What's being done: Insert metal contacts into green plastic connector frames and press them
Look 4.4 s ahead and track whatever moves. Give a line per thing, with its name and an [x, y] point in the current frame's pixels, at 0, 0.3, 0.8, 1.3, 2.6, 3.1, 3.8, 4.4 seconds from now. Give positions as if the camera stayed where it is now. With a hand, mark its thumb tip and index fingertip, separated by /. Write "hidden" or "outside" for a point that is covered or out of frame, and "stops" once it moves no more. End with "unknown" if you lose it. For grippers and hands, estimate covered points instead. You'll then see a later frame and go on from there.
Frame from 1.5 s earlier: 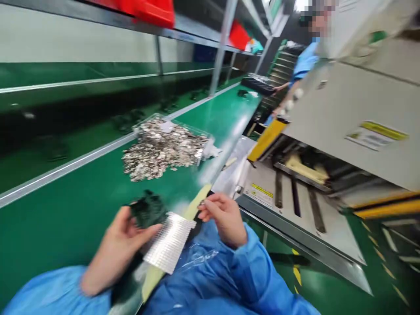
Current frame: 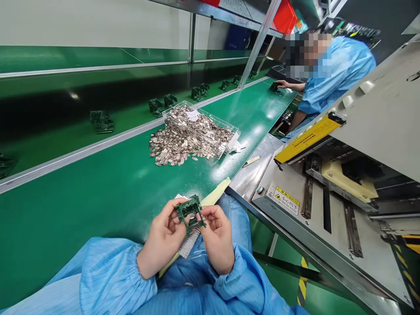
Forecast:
green plastic connector frame: [358, 168] [358, 168] [358, 168] [358, 168] [358, 168] [358, 168] [358, 168] [379, 209]
green plastic connector frame: [190, 214] [191, 215] [194, 216] [192, 222] [202, 197] [203, 203] [218, 217] outside
left hand: [190, 218]/[187, 203] [188, 221]/[187, 204] [189, 223]/[188, 206] [194, 226]/[191, 211] [207, 202]/[198, 190] [202, 207]/[200, 192] [212, 218]/[213, 200] [414, 233]/[397, 196]
right hand: [195, 216]/[199, 217] [195, 219]/[198, 219] [198, 218]/[198, 221] [195, 223]/[203, 224] [199, 232]/[203, 241] [213, 207]/[211, 208] [223, 242]/[230, 197] outside

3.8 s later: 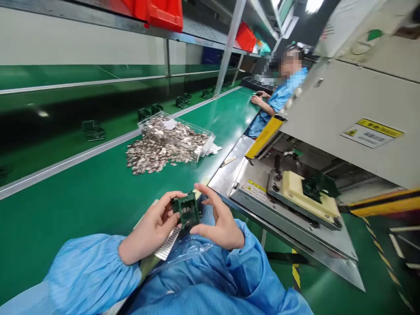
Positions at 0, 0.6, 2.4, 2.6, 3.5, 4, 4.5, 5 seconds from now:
green plastic connector frame: [318, 186] [321, 184] [130, 115] stops
green plastic connector frame: [186, 210] [383, 223] hidden hidden hidden hidden hidden [313, 185]
green plastic connector frame: hidden hidden hidden hidden [87, 206] [123, 198] [151, 209] [152, 211]
small metal contact: hidden hidden hidden hidden hidden [163, 192] [164, 211] [166, 208]
left hand: [182, 213]/[183, 197] [335, 196]/[325, 171] [131, 115]/[118, 112] [129, 120]/[111, 113] [100, 218]/[48, 186] [135, 207]/[124, 188] [155, 217]/[152, 195] [151, 214]/[152, 199]
right hand: [189, 230]/[197, 190] [388, 234]/[410, 229] unknown

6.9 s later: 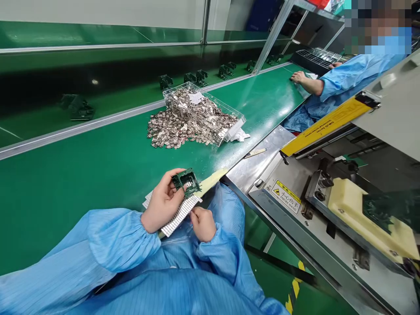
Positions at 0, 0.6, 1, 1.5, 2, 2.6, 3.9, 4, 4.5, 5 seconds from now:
green plastic connector frame: [387, 214] [387, 214] [387, 214] [387, 214] [414, 223] [246, 207] [140, 79] [125, 78] [142, 88] [142, 88]
green plastic connector frame: [186, 183] [173, 183] [172, 189] hidden outside outside [411, 175] stops
green plastic connector frame: [77, 107] [77, 107] [77, 107] [77, 107] [77, 107] [77, 107] [77, 107] [77, 107] [77, 107] [92, 89]
left hand: [188, 186]/[184, 172] [181, 190]/[183, 174] [181, 194]/[185, 178] [209, 224]/[219, 197] outside [251, 221]/[260, 197] [146, 84]/[135, 70] [136, 80]/[122, 70] [113, 102]/[92, 82] [111, 99]/[88, 83]
right hand: [188, 209]/[188, 220] [198, 197]/[196, 196] [185, 189]/[189, 194] [215, 275]/[236, 206] outside outside [278, 206]/[277, 201] [231, 177]/[227, 173] [181, 133]/[181, 132] [187, 130]/[184, 132]

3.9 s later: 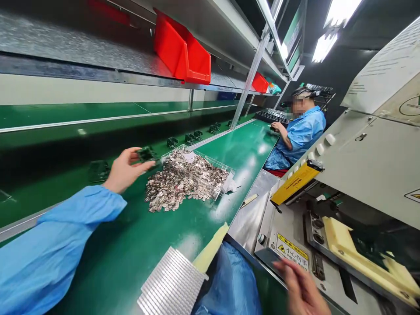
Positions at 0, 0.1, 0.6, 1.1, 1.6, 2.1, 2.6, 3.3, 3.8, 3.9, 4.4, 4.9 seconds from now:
green plastic connector frame: [146, 155] [131, 152] [145, 153] stops
green plastic connector frame: [99, 171] [99, 171] [99, 171] [100, 165] [100, 237] [155, 249] [179, 272] [183, 281] [178, 286] [178, 288] [182, 303] [184, 283]
small metal contact: hidden hidden hidden hidden [195, 212] [192, 271] [203, 279] [190, 283] hidden hidden hidden hidden
left hand: [153, 162]/[144, 150] [142, 154]/[130, 147] [116, 173]/[101, 158] [114, 169]/[95, 158] [111, 253]/[91, 215] [166, 270]/[156, 240] [183, 290]/[176, 251] [181, 297]/[182, 262] [177, 289]/[180, 265] [178, 290]/[180, 266] [184, 304]/[183, 277] [188, 295]/[180, 268]
right hand: [285, 270]/[282, 262] [233, 241]/[229, 236] [178, 191]/[177, 190] [183, 188]/[181, 190] [192, 205]/[193, 207] [190, 259]/[194, 251] [205, 273]/[206, 273] [188, 279]/[188, 284] [181, 287]/[190, 285] [180, 292]/[191, 287] [183, 305]/[197, 305] [216, 303]/[210, 301]

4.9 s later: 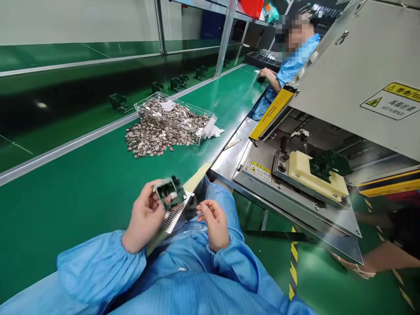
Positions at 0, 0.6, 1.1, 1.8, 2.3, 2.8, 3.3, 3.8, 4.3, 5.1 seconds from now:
green plastic connector frame: [171, 192] [176, 177] [180, 177] [182, 179] [182, 180] [154, 171] [103, 187] stops
left hand: [176, 200]/[168, 187] [179, 182]/[172, 171] [179, 183]/[175, 171] [181, 184]/[178, 172] [181, 183]/[178, 172] [159, 178]/[150, 169] [113, 215]/[92, 196] [167, 249]/[179, 243] [164, 241]/[174, 234] [158, 219]/[163, 216]
right hand: [201, 204]/[197, 207] [194, 195]/[190, 201] [194, 198]/[192, 202] [193, 195]/[193, 201] [193, 192]/[192, 198] [199, 194]/[195, 202] [182, 218]/[180, 224] [173, 245]/[172, 256] [173, 232]/[167, 242] [189, 210]/[186, 212]

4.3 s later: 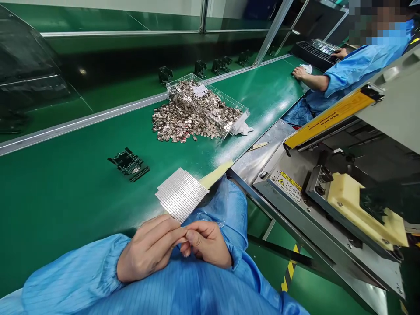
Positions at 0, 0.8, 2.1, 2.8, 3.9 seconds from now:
green plastic connector frame: [129, 164] [129, 164] [129, 164] [129, 164] [192, 202]
left hand: [179, 237]/[189, 233] [174, 211]/[180, 210] [178, 201]/[182, 198] [134, 179]/[102, 155] [184, 209]/[189, 191]
right hand: [188, 231]/[179, 236] [205, 210]/[200, 208] [196, 208]/[194, 204] [185, 200]/[189, 203] [192, 202]/[192, 206]

